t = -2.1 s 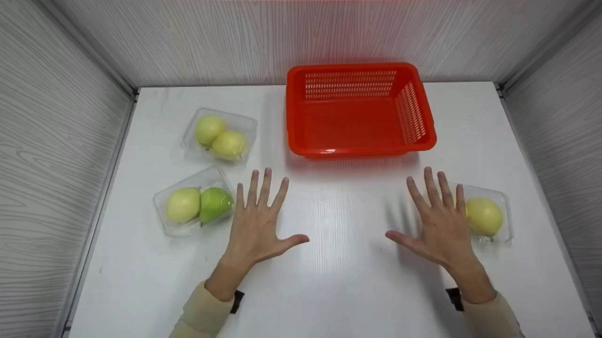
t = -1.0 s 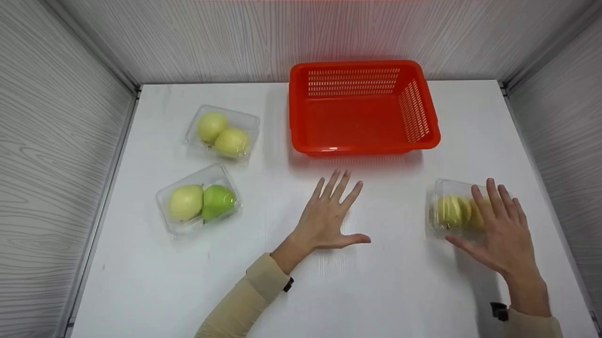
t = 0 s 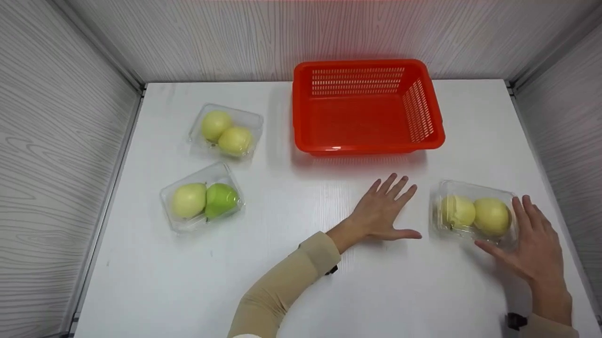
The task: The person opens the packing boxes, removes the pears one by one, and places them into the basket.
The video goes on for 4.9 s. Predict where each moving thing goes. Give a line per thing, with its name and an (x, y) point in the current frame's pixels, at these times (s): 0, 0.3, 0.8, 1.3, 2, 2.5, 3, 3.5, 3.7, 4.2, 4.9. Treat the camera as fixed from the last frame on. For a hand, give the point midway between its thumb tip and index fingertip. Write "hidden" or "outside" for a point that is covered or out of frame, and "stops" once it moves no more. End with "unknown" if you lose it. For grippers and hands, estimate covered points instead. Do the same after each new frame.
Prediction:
clear plastic clamshell box: (475, 212) (475, 212) (473, 212) (464, 211) (451, 208) (439, 206) (428, 205) (413, 205) (407, 204) (391, 203) (373, 203)
yellow pear: (492, 216) (492, 216) (489, 215) (479, 214) (466, 210) (455, 207) (443, 206) (430, 204) (423, 204) (407, 201) (389, 201)
left hand: (414, 205) (425, 203) (438, 203) unknown
right hand: (492, 216) (491, 216) (487, 215) (477, 213) (464, 211) (453, 209) (443, 207) (429, 206) (422, 204) (406, 202) (388, 202)

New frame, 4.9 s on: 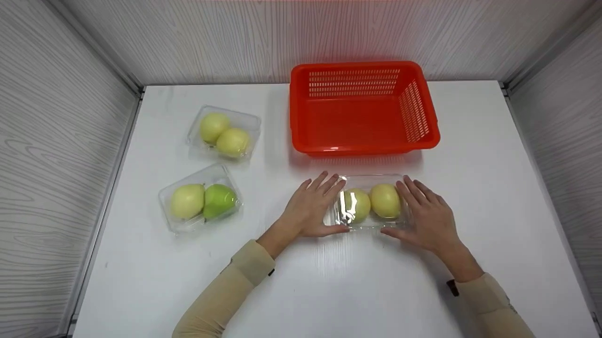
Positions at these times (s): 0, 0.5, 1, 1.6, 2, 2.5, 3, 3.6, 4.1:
clear plastic clamshell box: (370, 203) (358, 203) (349, 204) stops
yellow pear: (386, 201) (373, 202) (363, 203) stops
right hand: (385, 201) (373, 202) (363, 203) (360, 204) (357, 205) (345, 211) (330, 218) (318, 225) (315, 226)

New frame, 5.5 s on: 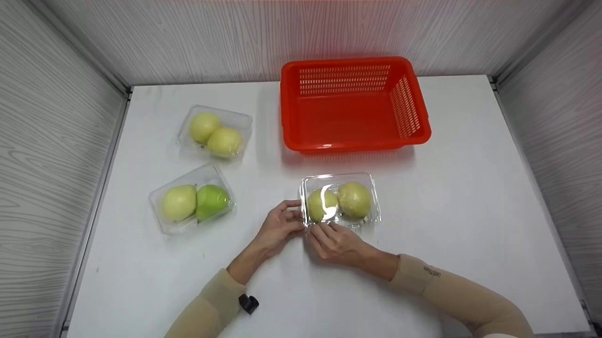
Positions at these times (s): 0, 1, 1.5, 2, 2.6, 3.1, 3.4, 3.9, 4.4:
left hand: (301, 210) (303, 210) (301, 208) (301, 208) (298, 208) (297, 207) (295, 206) (293, 204) (288, 204)
right hand: (307, 226) (309, 224) (307, 223) (315, 223) (333, 221) (349, 218) (354, 217) (364, 216) (365, 215)

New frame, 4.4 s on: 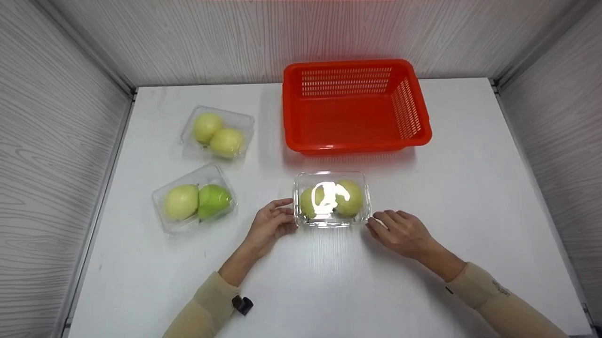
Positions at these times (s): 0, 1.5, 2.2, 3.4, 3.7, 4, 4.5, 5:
left hand: (290, 204) (332, 226) (339, 221) (337, 223) (336, 222) (333, 220) (315, 217) (290, 207)
right hand: (366, 216) (364, 216) (363, 215) (361, 212) (362, 207) (365, 205) (365, 202) (365, 199)

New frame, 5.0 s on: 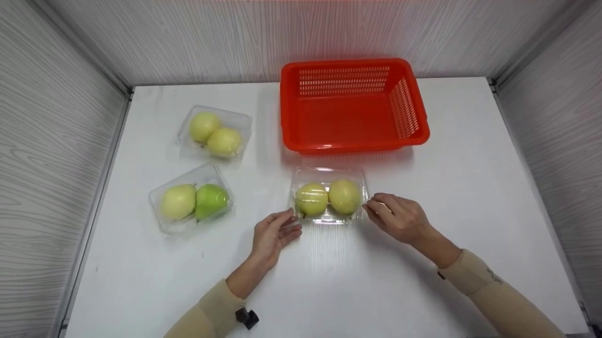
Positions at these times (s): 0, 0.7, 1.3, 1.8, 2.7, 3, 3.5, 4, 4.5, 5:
left hand: (288, 207) (287, 191) (291, 189) (291, 192) (289, 203) (289, 207) (289, 211) stops
right hand: (363, 199) (365, 194) (364, 189) (365, 182) (363, 155) (363, 146) (359, 137) (356, 134) (366, 135) (364, 156)

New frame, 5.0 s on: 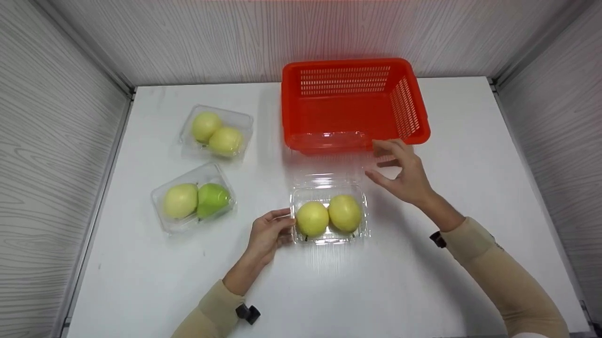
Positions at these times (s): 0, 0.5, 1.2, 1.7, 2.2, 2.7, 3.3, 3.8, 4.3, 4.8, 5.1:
yellow pear: (345, 213) (345, 213) (345, 213) (344, 211) (344, 212) (345, 212) (343, 202) (355, 176) (369, 131) (373, 102) (370, 99)
right hand: (365, 155) (350, 183) (339, 201) (336, 209) (330, 216) (331, 216) (335, 204) (348, 177) (363, 131) (362, 99) (358, 96)

